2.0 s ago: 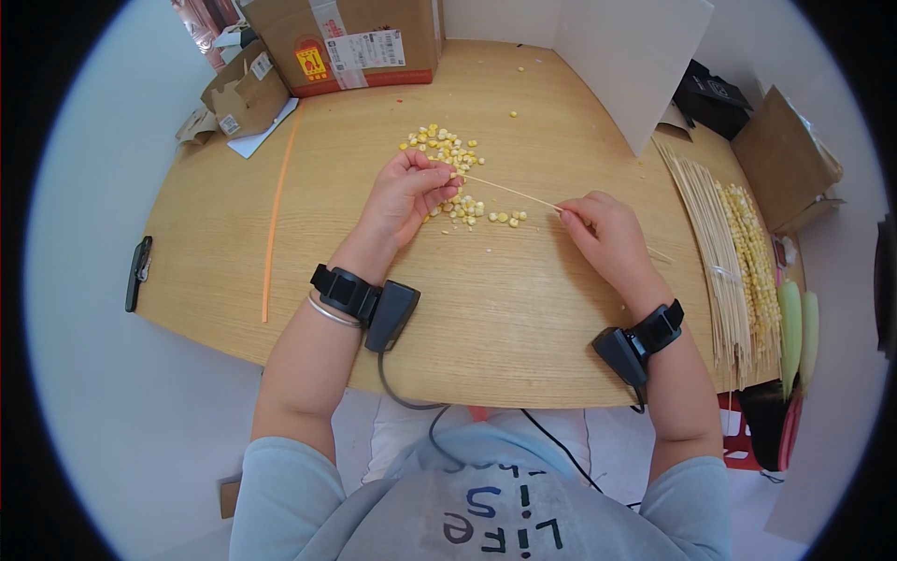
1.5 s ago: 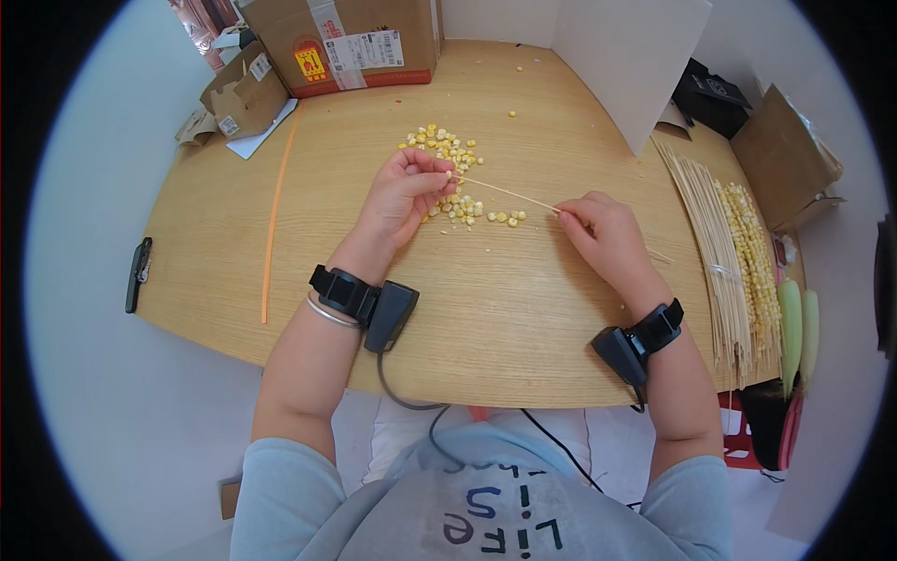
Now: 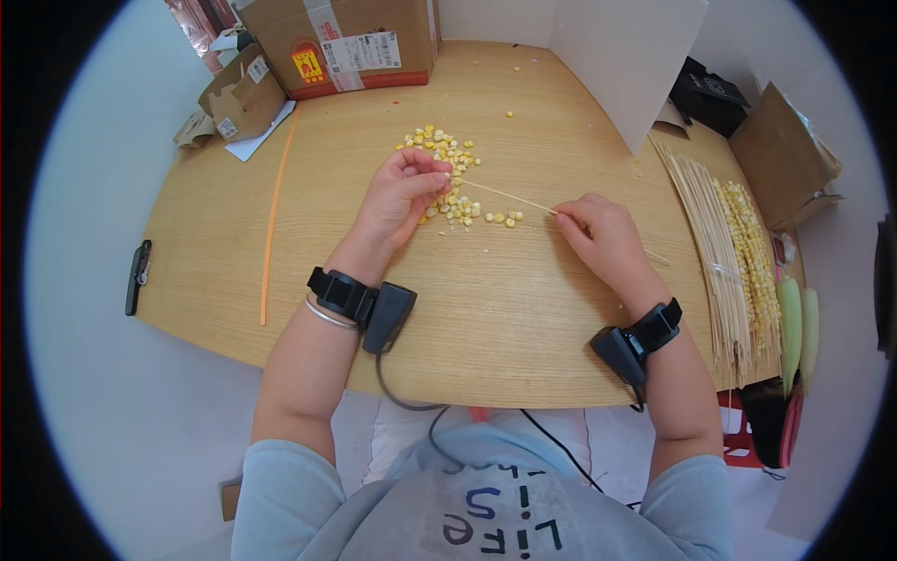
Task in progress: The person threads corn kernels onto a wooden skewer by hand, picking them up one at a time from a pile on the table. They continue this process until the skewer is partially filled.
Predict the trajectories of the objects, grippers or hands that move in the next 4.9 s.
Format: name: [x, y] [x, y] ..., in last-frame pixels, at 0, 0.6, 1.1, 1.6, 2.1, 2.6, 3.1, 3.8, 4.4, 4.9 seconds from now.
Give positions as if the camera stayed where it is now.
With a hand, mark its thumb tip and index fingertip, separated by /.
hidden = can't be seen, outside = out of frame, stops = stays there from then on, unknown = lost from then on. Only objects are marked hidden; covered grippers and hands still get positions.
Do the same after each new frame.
wooden skewer with threaded corn kernels: [561, 213] [560, 213] [563, 216] [563, 215] [562, 215] [561, 214] [561, 214] [513, 200] [489, 190] [488, 189]
left hand: [442, 175]/[430, 158] [440, 173]/[430, 157] [444, 176]/[431, 159] [441, 175]/[430, 158] [445, 178]/[434, 161] [446, 174]/[437, 160] [443, 171]/[433, 162] [401, 158]/[387, 156] [374, 157]/[366, 158] [377, 155]/[366, 158]

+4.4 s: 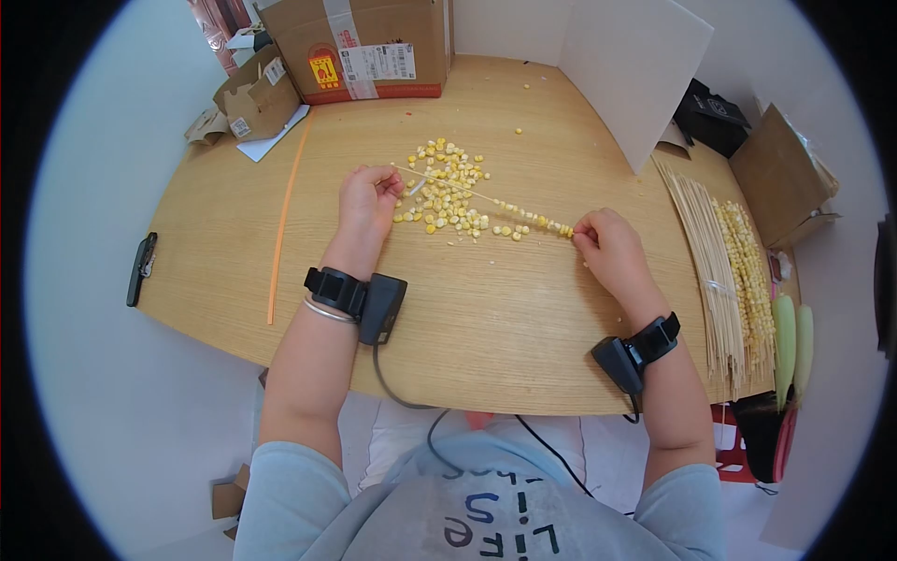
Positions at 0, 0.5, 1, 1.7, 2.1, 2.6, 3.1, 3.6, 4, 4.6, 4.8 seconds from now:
wooden skewer with threaded corn kernels: [498, 203] [496, 203] [498, 199] [498, 200] [500, 194] [496, 198] [495, 199] [494, 198] [492, 196] [483, 189] [472, 182]
left hand: [388, 166]/[380, 167] [391, 165]/[380, 167] [389, 165]/[382, 165] [393, 164]/[385, 165] [395, 163]/[388, 164] [388, 163]/[389, 163] [386, 164]/[385, 164] [387, 163]/[385, 162] [388, 162]/[384, 163] [426, 168]/[412, 172] [446, 177]/[429, 174]
right hand: [580, 236]/[583, 236] [578, 236]/[582, 238] [578, 234]/[583, 234] [573, 240]/[581, 240] [575, 236]/[583, 236] [573, 236]/[581, 234] [569, 238]/[577, 237] [569, 238]/[576, 238] [569, 238]/[577, 239] [560, 244]/[567, 240] [555, 245]/[563, 241]

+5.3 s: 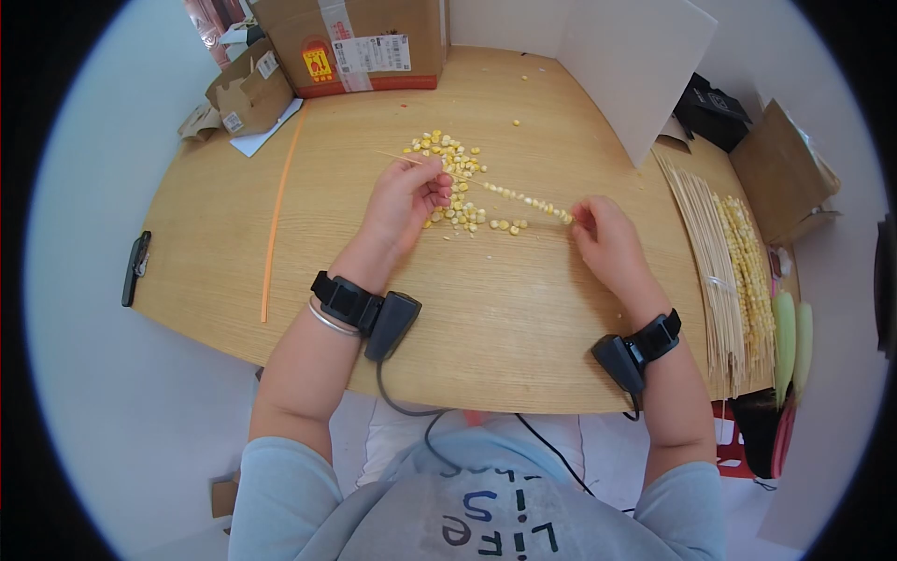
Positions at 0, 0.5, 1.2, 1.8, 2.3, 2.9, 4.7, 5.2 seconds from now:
wooden skewer with threaded corn kernels: [486, 185] [572, 207] [572, 218] stops
left hand: [437, 164]/[435, 164] [438, 177]/[429, 164] [437, 205]/[437, 196] [437, 189]/[431, 180] [440, 201]/[438, 192] [453, 190]/[439, 174] [458, 189]/[449, 167] [457, 189]/[448, 166]

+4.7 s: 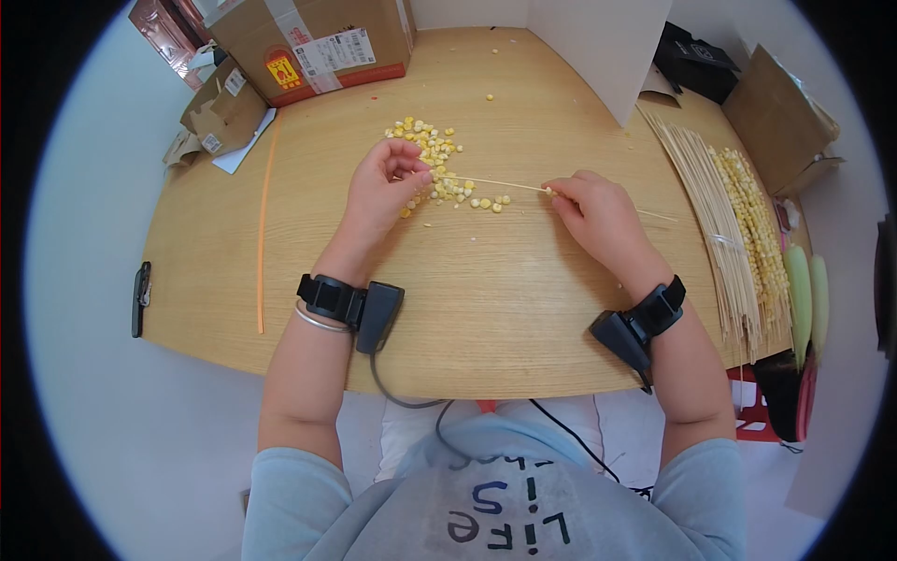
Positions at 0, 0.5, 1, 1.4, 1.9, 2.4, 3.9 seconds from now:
left hand: [431, 174]/[420, 152] [431, 174]/[419, 152] [427, 174]/[419, 151] [426, 176]/[415, 152] [424, 173]/[407, 153] [422, 170]/[404, 154] [415, 165]/[391, 154]

